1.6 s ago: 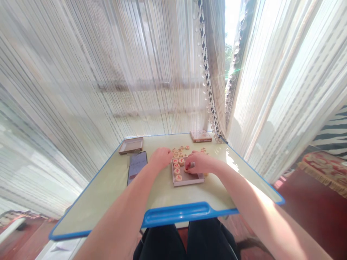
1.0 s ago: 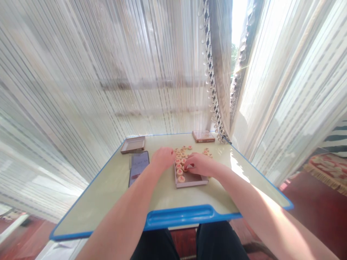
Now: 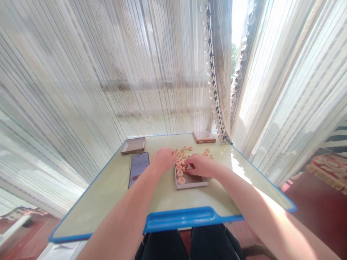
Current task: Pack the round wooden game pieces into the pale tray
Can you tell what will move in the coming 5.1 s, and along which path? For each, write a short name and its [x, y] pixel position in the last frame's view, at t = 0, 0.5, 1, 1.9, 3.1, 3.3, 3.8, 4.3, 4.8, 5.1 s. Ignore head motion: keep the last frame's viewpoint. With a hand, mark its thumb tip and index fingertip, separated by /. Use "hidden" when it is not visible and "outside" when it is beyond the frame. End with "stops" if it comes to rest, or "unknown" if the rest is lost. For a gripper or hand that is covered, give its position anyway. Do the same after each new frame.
round wooden game piece: hidden hidden hidden [199, 154] [193, 166] [193, 168] [194, 171] [194, 170] [193, 172] [190, 165]
right hand: [187, 172]/[186, 170] [194, 156]/[194, 157] [192, 154]/[190, 154] [200, 152]/[200, 154] [198, 168]/[196, 168] [194, 171]/[191, 166] [197, 165]/[196, 168] [195, 177]/[191, 168] [196, 174]/[194, 171] [190, 169]/[191, 167]

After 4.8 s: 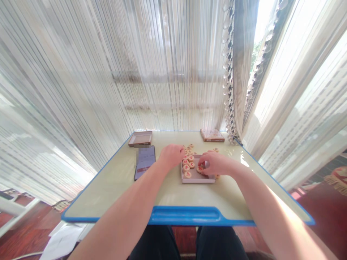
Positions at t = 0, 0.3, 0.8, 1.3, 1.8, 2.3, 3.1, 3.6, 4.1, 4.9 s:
round wooden game piece: [200, 169] [197, 162] [193, 163] stops
left hand: [181, 150]/[181, 155] [182, 150]/[182, 156] [182, 151]/[182, 156] [182, 150]/[182, 156] [182, 150]/[181, 155] [182, 150]/[181, 155] [185, 154]/[190, 158] [182, 151]/[186, 155] [181, 151]/[185, 154] unknown
right hand: [202, 172]/[200, 168] [197, 166]/[197, 164] [192, 165]/[194, 164] [192, 165]/[194, 166] [193, 165]/[192, 163] [197, 162]/[193, 163] [199, 160]/[192, 159] [192, 164]/[192, 163] [192, 165]/[191, 163] [195, 163]/[195, 163]

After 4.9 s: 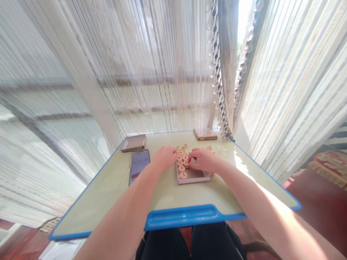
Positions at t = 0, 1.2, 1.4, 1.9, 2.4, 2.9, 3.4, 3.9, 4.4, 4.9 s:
round wooden game piece: hidden hidden hidden [202, 151] [201, 153] [194, 154] [192, 164] [193, 168] [189, 169] [187, 168]
right hand: [190, 164]/[190, 164] [196, 153]/[195, 154] [195, 152]/[195, 153] [205, 152]/[201, 152] [202, 155]/[201, 154] [196, 154]/[194, 153] [196, 165]/[193, 163] [194, 170]/[193, 167] [192, 171]/[190, 168] [190, 170]/[189, 167]

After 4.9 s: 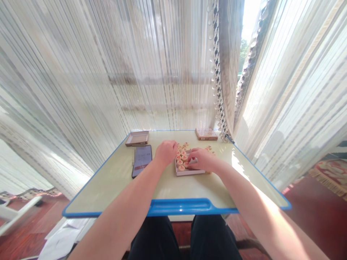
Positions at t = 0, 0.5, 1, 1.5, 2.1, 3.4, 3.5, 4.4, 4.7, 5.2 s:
round wooden game piece: hidden hidden hidden hidden hidden [208, 154] [205, 153] [185, 163] stops
left hand: [176, 144]/[175, 150] [176, 144]/[176, 150] [178, 144]/[176, 151] [178, 145]/[176, 151] [178, 145]/[177, 152] [181, 141]/[183, 138] [180, 140]/[181, 138] [173, 151]/[176, 150] [174, 152]/[177, 151] [179, 160]/[184, 163]
right hand: [189, 166]/[188, 164] [188, 166]/[188, 164] [189, 167]/[188, 164] [188, 166]/[187, 164] [190, 164]/[188, 164] [208, 154]/[209, 155] [204, 153]/[205, 155] [184, 164]/[188, 164] stops

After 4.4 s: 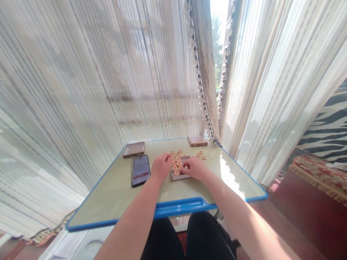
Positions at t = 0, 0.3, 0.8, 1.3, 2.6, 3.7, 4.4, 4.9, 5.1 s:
round wooden game piece: hidden hidden hidden hidden hidden [208, 168] [207, 168] [189, 167] [187, 170]
left hand: [169, 158]/[171, 158] [170, 159]/[172, 158] [175, 166]/[180, 168] [175, 167]/[181, 170] [171, 161]/[175, 160] [198, 166]/[200, 164] [199, 168]/[202, 166] [172, 159]/[175, 158] [172, 159]/[174, 158]
right hand: [180, 169]/[184, 170] [183, 170]/[184, 169] [182, 170]/[183, 170] [182, 169]/[183, 169] [192, 161]/[191, 162] [208, 169]/[208, 168] [208, 169]/[208, 168] [191, 169]/[190, 168] [188, 170]/[187, 169]

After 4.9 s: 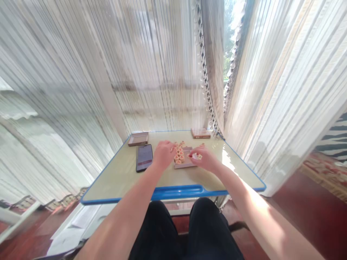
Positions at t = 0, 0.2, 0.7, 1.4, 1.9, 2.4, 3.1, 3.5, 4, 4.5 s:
round wooden game piece: [190, 157] [188, 161] [188, 162] [187, 163] [185, 164] [183, 164] stops
right hand: [192, 159]/[191, 158] [189, 161]/[187, 160] [190, 160]/[189, 159] [192, 160]/[188, 161] [188, 164]/[186, 161] [187, 165]/[186, 161] [185, 165]/[185, 162] stops

